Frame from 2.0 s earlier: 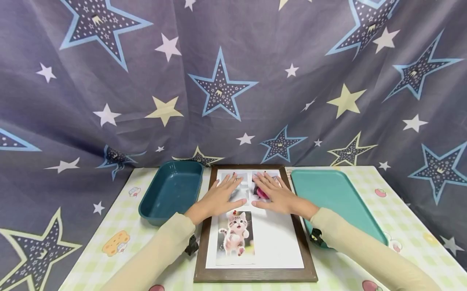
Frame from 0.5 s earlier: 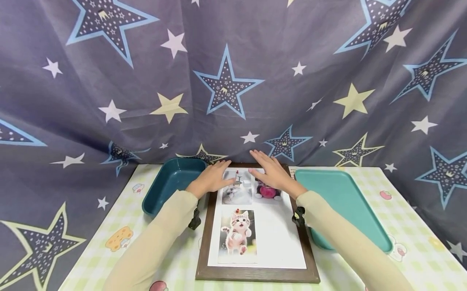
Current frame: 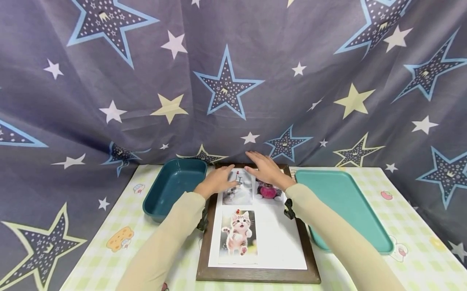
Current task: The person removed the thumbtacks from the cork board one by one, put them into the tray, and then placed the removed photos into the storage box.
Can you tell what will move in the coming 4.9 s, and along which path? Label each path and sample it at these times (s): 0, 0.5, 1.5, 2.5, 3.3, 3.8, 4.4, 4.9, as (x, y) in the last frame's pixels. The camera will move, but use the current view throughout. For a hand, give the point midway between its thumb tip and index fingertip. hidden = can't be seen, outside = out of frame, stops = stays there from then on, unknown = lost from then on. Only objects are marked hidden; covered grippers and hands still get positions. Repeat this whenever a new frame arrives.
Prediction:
left hand: (230, 172) (229, 174) (233, 185) stops
right hand: (240, 159) (240, 164) (237, 166) (235, 166) (233, 172) stops

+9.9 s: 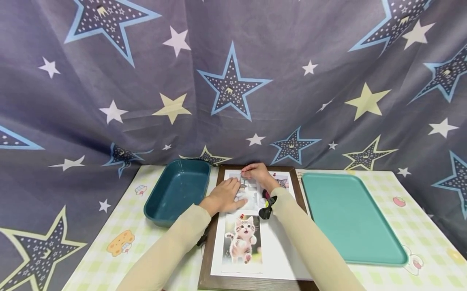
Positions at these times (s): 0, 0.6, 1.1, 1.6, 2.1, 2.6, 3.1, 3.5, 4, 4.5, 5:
red thumbtack: (242, 173) (243, 172) (243, 171) (243, 171) (249, 169) (263, 167) (294, 164) (311, 166) (319, 170) (321, 170) (318, 178)
right hand: (237, 172) (237, 172) (238, 173) (238, 174) (242, 171) (257, 166) (287, 164) (304, 165) (310, 169) (312, 170) (309, 177)

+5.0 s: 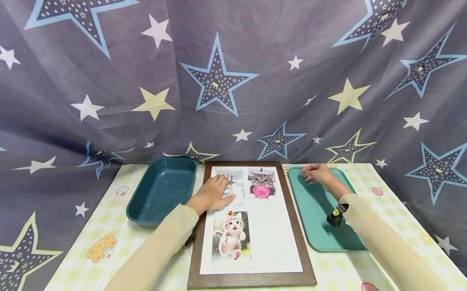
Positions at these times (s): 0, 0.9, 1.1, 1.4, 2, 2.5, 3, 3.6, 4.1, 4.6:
right hand: (295, 171) (291, 177) (292, 177) (291, 177) (291, 178) (291, 178) (291, 177) (291, 176) (287, 163) (265, 163)

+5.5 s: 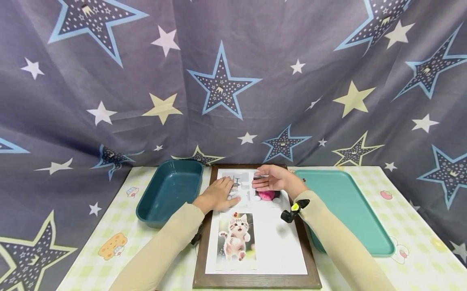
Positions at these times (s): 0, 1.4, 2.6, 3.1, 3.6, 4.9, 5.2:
pale gray photo: (236, 190) (236, 190) (235, 188) (234, 188) (233, 187) (236, 179) (238, 177)
left hand: (231, 188) (230, 188) (229, 187) (226, 177) (205, 166) (144, 182) (146, 184)
right hand: (249, 172) (243, 172) (239, 181) (241, 181) (242, 181) (243, 173) (245, 169)

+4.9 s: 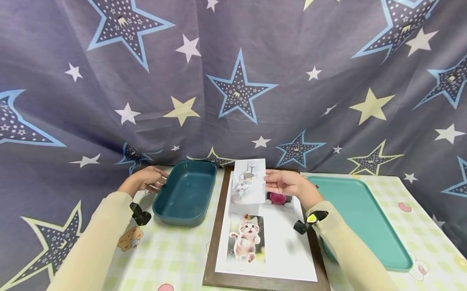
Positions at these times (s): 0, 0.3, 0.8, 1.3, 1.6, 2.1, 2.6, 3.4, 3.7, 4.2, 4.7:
pale gray photo: (249, 181) (251, 179) (244, 180) (231, 177) (224, 177) (213, 176) (207, 182) (197, 186) (198, 186) (197, 188) (194, 190)
right hand: (256, 175) (258, 171) (249, 170) (235, 167) (228, 168) (216, 168) (209, 174) (203, 181) (203, 181) (206, 179) (202, 183)

